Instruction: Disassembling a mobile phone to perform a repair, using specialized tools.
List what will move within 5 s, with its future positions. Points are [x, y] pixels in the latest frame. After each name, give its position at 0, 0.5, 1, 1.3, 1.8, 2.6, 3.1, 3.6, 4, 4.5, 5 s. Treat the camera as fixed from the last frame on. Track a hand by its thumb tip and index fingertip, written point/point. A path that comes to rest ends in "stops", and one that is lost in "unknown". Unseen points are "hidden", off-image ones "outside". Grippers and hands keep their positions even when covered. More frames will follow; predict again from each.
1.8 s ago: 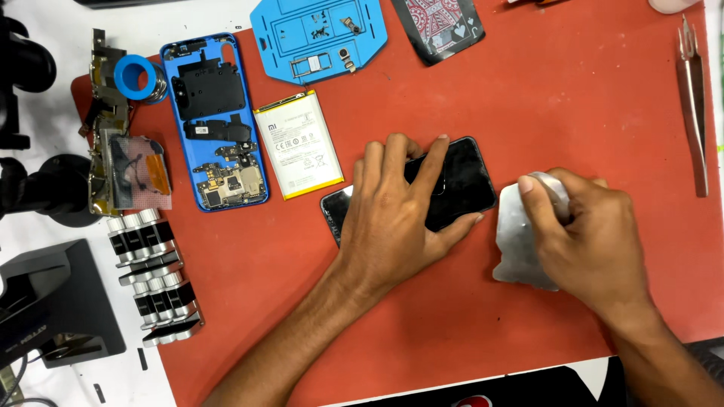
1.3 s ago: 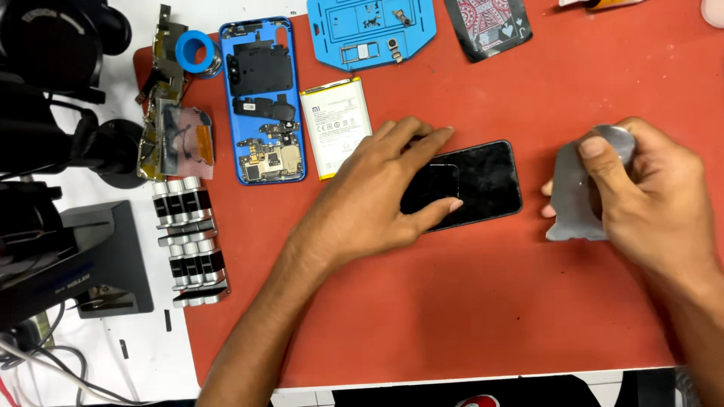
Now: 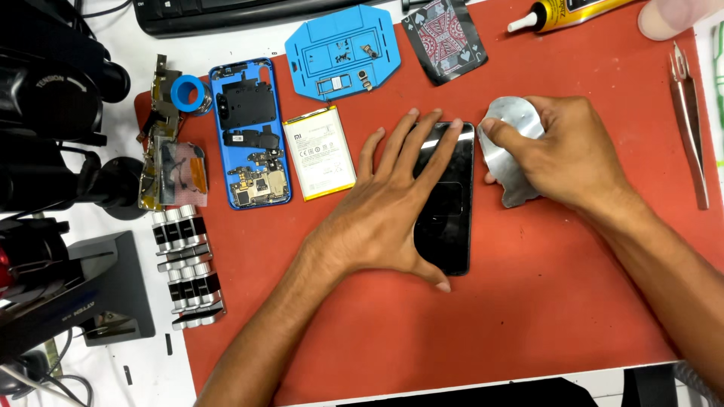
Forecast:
black phone screen assembly: [441, 199] [440, 200] [441, 198] [441, 198] [442, 199] [441, 200] [440, 198] [437, 195] [438, 200] [452, 197] [423, 228]
thin metal pry tool: [511, 151] [511, 167] [505, 202] [503, 227] [504, 255] [505, 287] [503, 305] [532, 274] [540, 188] [529, 160] [528, 159]
left hand: [449, 302]/[455, 125] [451, 283]/[466, 137] [447, 282]/[468, 151] [446, 283]/[483, 175] [440, 284]/[481, 188] [439, 285]/[475, 193] [445, 288]/[474, 190] [400, 250]/[483, 193] [446, 225]/[479, 210] [438, 229]/[490, 197] [436, 261]/[419, 198]
right hand: [486, 120]/[480, 131] [474, 138]/[485, 162] [478, 172]/[480, 190] [480, 200]/[489, 225] [479, 236]/[489, 252] [475, 268]/[478, 281] [476, 282]/[474, 300] [505, 250]/[516, 234] [510, 180]/[512, 153] [507, 143]/[516, 107] [514, 137]/[517, 109]

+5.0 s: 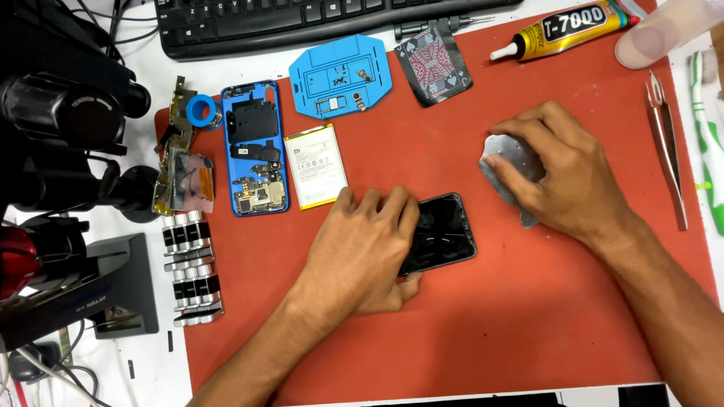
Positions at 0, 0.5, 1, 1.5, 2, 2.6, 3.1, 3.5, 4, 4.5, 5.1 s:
black phone screen assembly: [407, 239] [391, 241] [390, 247] [390, 247] [390, 247] [390, 247] [380, 242] stops
thin metal pry tool: [512, 177] [499, 188] [507, 190] [492, 169] stops
translucent squeeze bottle: [665, 31] [665, 31] [665, 31] [643, 9] [619, 41] [500, 159] [520, 186] [517, 194] stops
left hand: [418, 271]/[402, 211] [413, 273]/[383, 210] [517, 165]/[507, 132] outside outside [451, 207]/[424, 131] [448, 254]/[412, 194] stops
right hand: [492, 157]/[494, 131] [474, 166]/[479, 140] [623, 65]/[617, 88] [649, 24]/outside [640, 34]/outside [491, 199]/[505, 120] [491, 221]/[480, 162] [486, 221]/[471, 178] stops

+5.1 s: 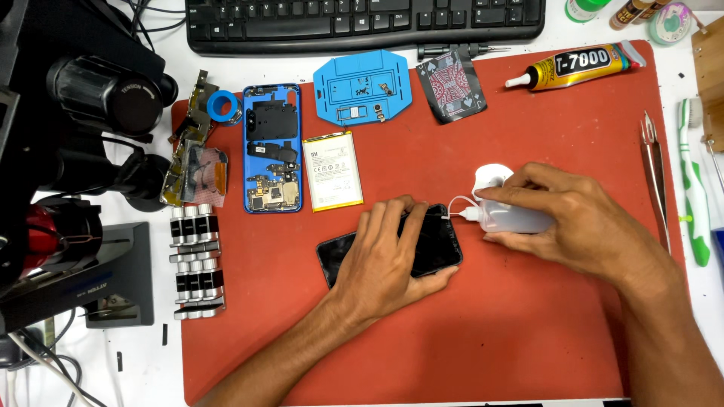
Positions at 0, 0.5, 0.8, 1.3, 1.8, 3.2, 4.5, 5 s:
translucent squeeze bottle: [517, 215] [517, 216] [516, 217] [515, 219] [522, 225] [517, 229] [520, 235] [534, 228]
left hand: [455, 265]/[424, 205] [455, 265]/[424, 205] [455, 265]/[424, 205] [455, 265]/[423, 205] [453, 261]/[420, 201] [454, 255]/[420, 198] [450, 247]/[409, 192] [449, 247]/[406, 191]
right hand: [493, 237]/[481, 193] [495, 237]/[483, 195] [494, 238]/[483, 196] [495, 238]/[482, 194] [500, 252]/[491, 205] [495, 251]/[487, 211] [499, 259]/[490, 219] [509, 252]/[497, 202]

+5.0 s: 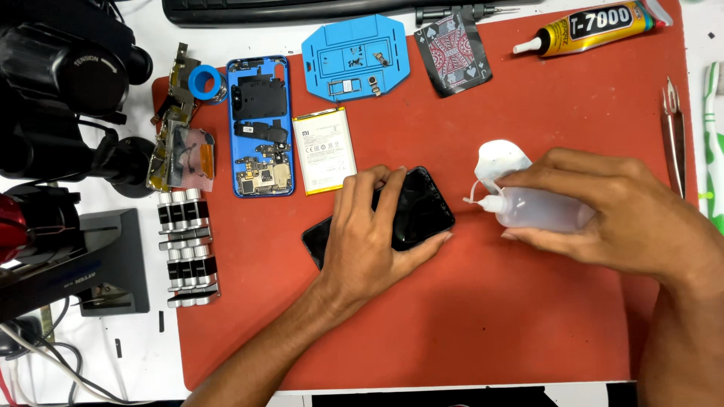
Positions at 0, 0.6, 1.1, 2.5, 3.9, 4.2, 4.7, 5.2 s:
thin metal pry tool: [503, 167] [503, 167] [503, 167] [503, 167] [503, 167] [503, 167] [510, 182] [509, 209]
translucent squeeze bottle: [541, 209] [517, 197] [508, 200] [527, 213] [697, 23] [695, 32] stops
left hand: [450, 230]/[404, 171] [456, 244]/[420, 178] [507, 206]/[497, 157] [502, 162]/[492, 142] [675, 54]/[696, 6] [650, 54]/[673, 23] [445, 179]/[435, 147] [451, 244]/[419, 185]
right hand: [513, 234]/[501, 182] [489, 225]/[505, 170] [488, 209]/[502, 168] [492, 224]/[527, 171] [710, 29]/outside outside [483, 197]/[514, 155] [488, 185]/[491, 205]

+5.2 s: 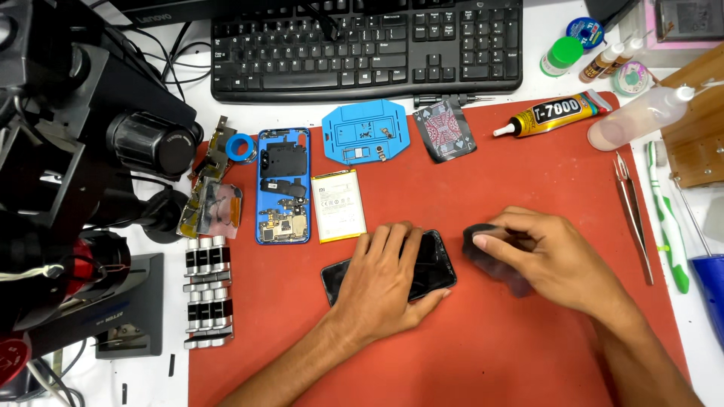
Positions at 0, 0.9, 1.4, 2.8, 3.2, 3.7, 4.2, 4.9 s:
thin metal pry tool: [496, 257] [472, 256] [468, 252] [453, 236] [455, 236] [463, 255] [472, 278] [490, 284]
right hand: [478, 237]/[482, 254] [454, 251]/[460, 263] [454, 254]/[466, 260] [441, 235]/[454, 246] [440, 235]/[454, 244] [452, 257]/[466, 271] [457, 280]/[474, 293] [473, 272]/[467, 272]

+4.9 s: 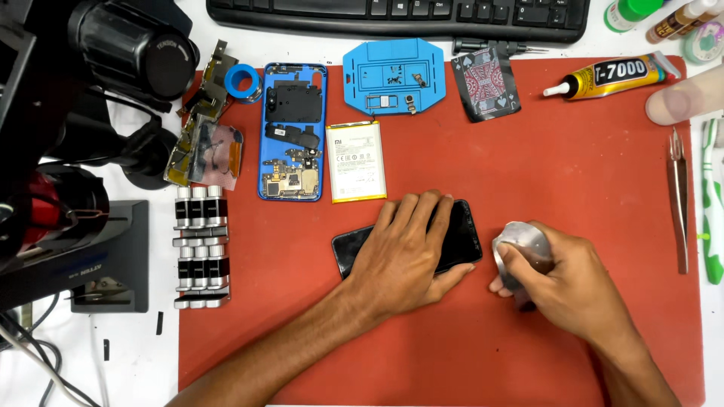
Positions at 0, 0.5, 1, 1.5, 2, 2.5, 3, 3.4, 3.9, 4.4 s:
thin metal pry tool: [521, 260] [513, 269] [505, 257] [498, 241] [491, 217] [488, 206] [501, 246] [504, 265] [491, 216] [491, 219]
right hand: [504, 246]/[495, 245] [489, 254]/[484, 260] [489, 258]/[504, 275] [482, 242]/[486, 248] [474, 214]/[495, 236] [467, 202]/[471, 200] [483, 244]/[501, 262] [485, 260]/[505, 284] [472, 211]/[496, 229] [470, 213]/[489, 235]

